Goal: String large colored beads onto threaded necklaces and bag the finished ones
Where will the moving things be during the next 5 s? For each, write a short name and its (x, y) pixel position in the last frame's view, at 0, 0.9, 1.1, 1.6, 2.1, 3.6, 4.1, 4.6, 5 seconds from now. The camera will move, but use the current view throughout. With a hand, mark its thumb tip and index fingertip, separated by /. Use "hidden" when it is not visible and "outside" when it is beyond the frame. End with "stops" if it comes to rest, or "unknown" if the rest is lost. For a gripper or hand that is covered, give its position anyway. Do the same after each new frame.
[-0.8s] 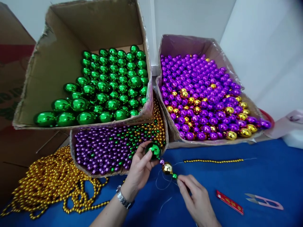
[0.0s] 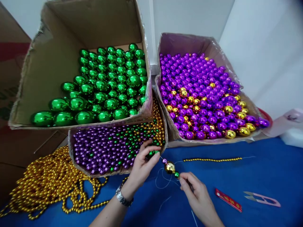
long beading needle with thread: (166, 163) (167, 163) (166, 163) (168, 163) (168, 163) (170, 171) stops
large green bead: (151, 153) (149, 148) (147, 147) (151, 150) (151, 151) (159, 159) (161, 161) (162, 162) (162, 163)
left hand: (158, 154)/(159, 150) (145, 143)/(146, 134) (143, 142)/(146, 136) (147, 146)/(149, 137) (147, 147)/(149, 138) (161, 162)/(160, 147) (164, 166)/(163, 149) stops
right hand: (181, 179)/(178, 181) (184, 179)/(177, 174) (183, 180)/(176, 175) (182, 179)/(176, 176) (182, 180)/(175, 176) (180, 180)/(174, 180) (179, 180)/(173, 178) (176, 180)/(170, 177) (178, 180)/(170, 175)

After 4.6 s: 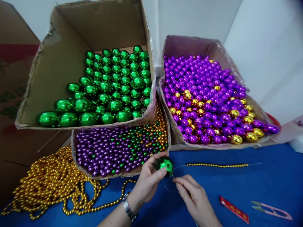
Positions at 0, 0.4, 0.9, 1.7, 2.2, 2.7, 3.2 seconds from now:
long beading needle with thread: (173, 177) (173, 176) (166, 162) (171, 159) (169, 157) (172, 156) (168, 158)
large green bead: (165, 166) (166, 167) (172, 172) (176, 169) (175, 169) (178, 168) (174, 169)
left hand: (167, 169)/(167, 154) (167, 170)/(167, 154) (160, 161)/(165, 151) (159, 136)/(165, 134) (160, 142)/(162, 141) (162, 143)/(165, 144) (158, 145)/(161, 143)
right hand: (180, 186)/(173, 182) (181, 185)/(174, 180) (181, 183)/(176, 186) (186, 183)/(181, 185) (184, 183)/(180, 185) (187, 183)/(182, 184) (184, 183)/(180, 186)

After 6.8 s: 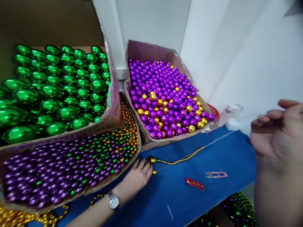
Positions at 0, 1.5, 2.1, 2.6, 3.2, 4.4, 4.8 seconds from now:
long beading needle with thread: hidden (187, 133) (152, 159) (149, 167) (149, 169) (149, 166) (149, 166)
small gold bead: (154, 172) (151, 188) stops
large purple bead: hidden hidden (132, 148) (129, 150) (130, 153) (126, 155) (128, 157)
left hand: (143, 178)/(155, 169) (159, 129)/(163, 126) (129, 146)/(132, 139) (126, 147)/(128, 147) (127, 150)/(128, 148) (128, 158)/(129, 147) (131, 160)/(130, 150)

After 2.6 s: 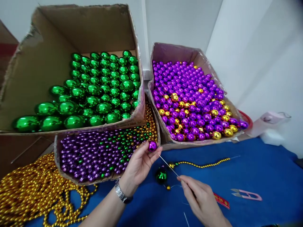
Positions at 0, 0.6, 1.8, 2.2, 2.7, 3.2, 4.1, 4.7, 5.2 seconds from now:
long beading needle with thread: (169, 166) (169, 168) (169, 165) (169, 166) (170, 171) (164, 161) (164, 164) stops
large purple bead: (152, 146) (154, 149) (150, 151) (151, 153) (155, 160) (173, 171) (172, 172) (169, 171) (169, 172)
left hand: (150, 143)/(152, 143) (151, 146)/(152, 144) (152, 154)/(153, 144) (154, 156)/(154, 146) (162, 165)/(158, 153) (154, 160)/(155, 151) (130, 146)/(136, 144) (145, 147)/(148, 145) (150, 150)/(152, 147)

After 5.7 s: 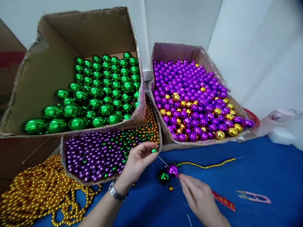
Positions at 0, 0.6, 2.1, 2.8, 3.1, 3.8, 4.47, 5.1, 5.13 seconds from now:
long beading needle with thread: (166, 163) (172, 156) (171, 156) (223, 128) (220, 134) (200, 153) (186, 154) (170, 164) (170, 164)
large purple bead: (173, 171) (182, 168) (182, 171) (235, 147) (232, 151) (210, 167) (197, 170) (181, 176) (181, 176)
small green bead: (154, 151) (176, 161) (176, 163) (229, 136) (224, 140) (204, 157) (190, 161) (174, 168) (174, 168)
large gold bead: hidden hidden (160, 144) (224, 226) outside hidden hidden hidden hidden
large gold bead: hidden hidden hidden hidden hidden hidden (174, 128) (161, 149) (161, 149)
left hand: (158, 154)/(157, 147) (179, 132)/(180, 129) (165, 150)/(161, 138) outside/(233, 225) outside (172, 112)/(173, 114) (177, 127)/(176, 122) (160, 146)/(160, 144) (159, 146)/(160, 144)
right hand: (184, 183)/(177, 178) (192, 182)/(186, 177) (192, 185)/(186, 179) (245, 164)/(235, 157) (243, 167)/(234, 163) (220, 182)/(212, 177) (207, 185)/(200, 184) (193, 191)/(186, 188) (193, 191)/(186, 187)

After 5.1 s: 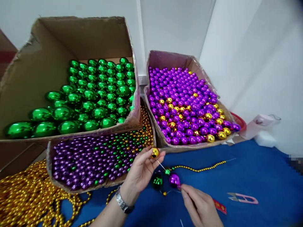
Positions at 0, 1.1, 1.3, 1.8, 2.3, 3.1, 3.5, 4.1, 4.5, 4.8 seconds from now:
long beading needle with thread: (163, 168) (164, 164) (163, 164) (162, 168) (162, 172) (162, 172) (163, 173) (154, 168) (159, 163) (157, 163)
large purple bead: (174, 180) (176, 177) (174, 177) (174, 180) (171, 180) (173, 182) (172, 182) (170, 189) (174, 185) (174, 186)
small green bead: (168, 172) (169, 170) (167, 170) (167, 173) (164, 174) (165, 175) (166, 176) (165, 181) (169, 178) (169, 178)
large gold bead: (155, 153) (148, 157) (148, 159) (148, 160) (154, 167) (153, 164) (156, 168) (157, 174) (164, 170) (162, 170)
left hand: (153, 150)/(154, 148) (151, 158)/(151, 150) (150, 160)/(151, 152) (149, 162)/(150, 153) (158, 172)/(157, 160) (156, 168)/(156, 157) (161, 174)/(159, 161) (159, 175)/(159, 163) (139, 150)/(142, 146) (142, 149)/(146, 148)
right hand: (185, 195)/(179, 192) (186, 193)/(180, 187) (185, 192)/(179, 186) (187, 195)/(180, 187) (182, 193)/(176, 188) (182, 190)/(175, 186) (182, 190)/(177, 192) (176, 190)/(171, 182) (180, 188)/(176, 179) (181, 188)/(176, 180)

